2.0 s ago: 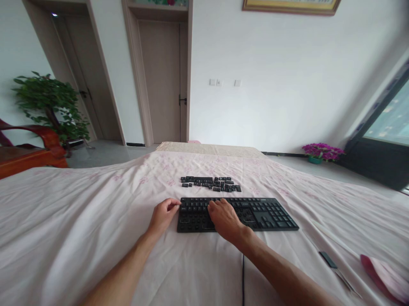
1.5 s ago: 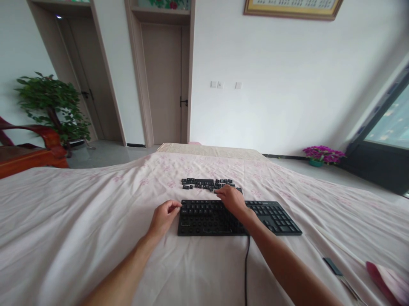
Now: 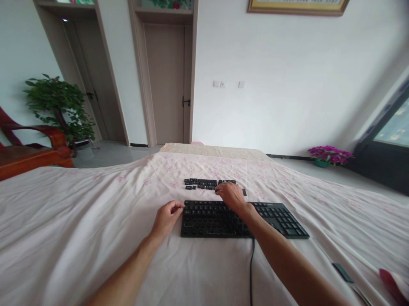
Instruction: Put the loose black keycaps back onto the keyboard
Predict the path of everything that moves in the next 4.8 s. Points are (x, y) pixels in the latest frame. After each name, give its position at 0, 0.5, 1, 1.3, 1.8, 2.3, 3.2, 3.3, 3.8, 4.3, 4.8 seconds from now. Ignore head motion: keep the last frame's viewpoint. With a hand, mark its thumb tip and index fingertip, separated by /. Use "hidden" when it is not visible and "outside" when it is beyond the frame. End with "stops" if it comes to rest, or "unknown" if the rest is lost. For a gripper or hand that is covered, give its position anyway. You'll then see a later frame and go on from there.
small black keycap: (217, 192) (222, 207) (222, 207) stops
right hand: (218, 192)/(217, 192) (225, 208)/(222, 207) (223, 209)/(221, 207) stops

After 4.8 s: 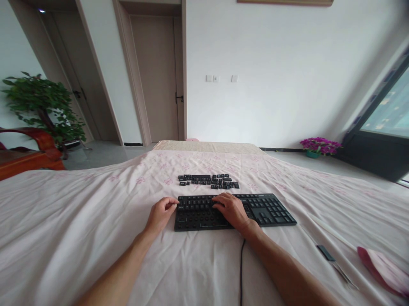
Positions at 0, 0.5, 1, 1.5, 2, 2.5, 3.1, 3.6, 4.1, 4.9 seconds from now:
small black keycap: hidden hidden hidden hidden hidden hidden hidden hidden (210, 184) (218, 204)
right hand: (215, 205)/(213, 201) (216, 203)/(213, 202) (214, 206)/(211, 205) (213, 207)/(210, 206) (216, 206)/(212, 210) (220, 214)/(213, 214) (217, 186)/(215, 187) (213, 186)/(213, 187) (213, 184)/(211, 186) (221, 205)/(217, 203)

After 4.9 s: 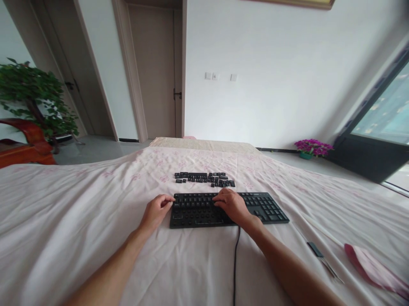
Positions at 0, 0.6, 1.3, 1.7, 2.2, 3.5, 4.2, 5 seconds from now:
right hand: (217, 202)/(213, 201) (214, 203)/(212, 204) (214, 204)/(212, 204) (214, 205)/(212, 205) (216, 203)/(213, 202) (219, 211)/(213, 212) (215, 184)/(216, 185) (214, 182)/(213, 184)

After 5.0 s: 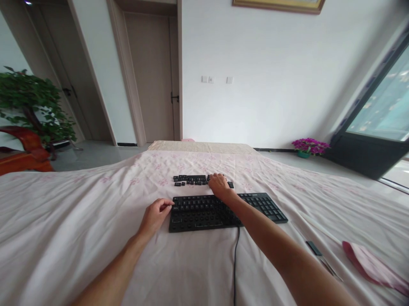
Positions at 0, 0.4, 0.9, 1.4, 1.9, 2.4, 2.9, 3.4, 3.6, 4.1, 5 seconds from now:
small black keycap: (210, 183) (217, 199) (218, 203) (217, 204) (217, 204) hidden hidden hidden hidden hidden hidden
small black keycap: hidden hidden hidden hidden hidden hidden hidden (215, 186) (215, 186) (216, 185) (222, 204)
right hand: (212, 184)/(212, 186) (217, 200)/(215, 199) (218, 207)/(217, 206) (220, 209)/(217, 208) (221, 209)/(218, 209) (224, 212)/(217, 210) (220, 184)/(219, 186) (217, 184)/(216, 186) (218, 185)/(217, 186) (217, 185)/(217, 185) (223, 207)/(223, 209)

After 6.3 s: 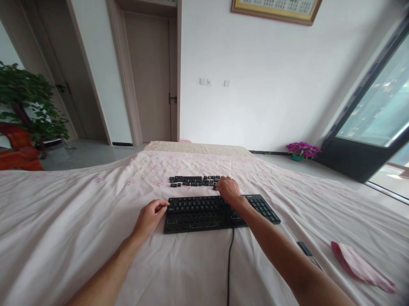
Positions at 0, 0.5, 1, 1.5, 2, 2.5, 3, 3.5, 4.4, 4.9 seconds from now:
small black keycap: (215, 188) (214, 187) (215, 190) (224, 205) (222, 205) (222, 205) hidden hidden hidden hidden
small black keycap: hidden hidden hidden (219, 188) (219, 188) (219, 188) (219, 188) (219, 188) (216, 187) (228, 189)
right hand: (218, 187)/(218, 189) (216, 185)/(216, 187) (218, 190)/(215, 188) (224, 206)/(222, 206) (222, 207)/(221, 208) (224, 208)/(223, 211) (228, 206)/(221, 208) (221, 188)/(220, 188) (219, 187)/(217, 189) (229, 190)/(226, 189)

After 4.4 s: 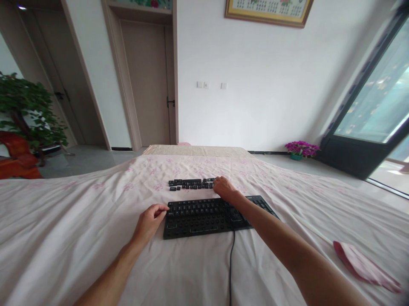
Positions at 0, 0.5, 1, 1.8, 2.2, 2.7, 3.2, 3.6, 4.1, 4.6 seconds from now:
small black keycap: (215, 190) (227, 191) (230, 208) (229, 209) (229, 209) hidden hidden hidden hidden hidden
black keycap: hidden (226, 189) (226, 189) (226, 189) (226, 189) (226, 189) (223, 190) (221, 191) (221, 192) (230, 199)
right hand: (218, 190)/(216, 191) (229, 192)/(226, 191) (230, 209)/(228, 208) (228, 210)/(227, 213) (235, 218)/(227, 215) (226, 188)/(225, 189) (224, 191)/(223, 191) (222, 192)/(221, 191) (222, 194)/(220, 192) (231, 199)/(228, 199)

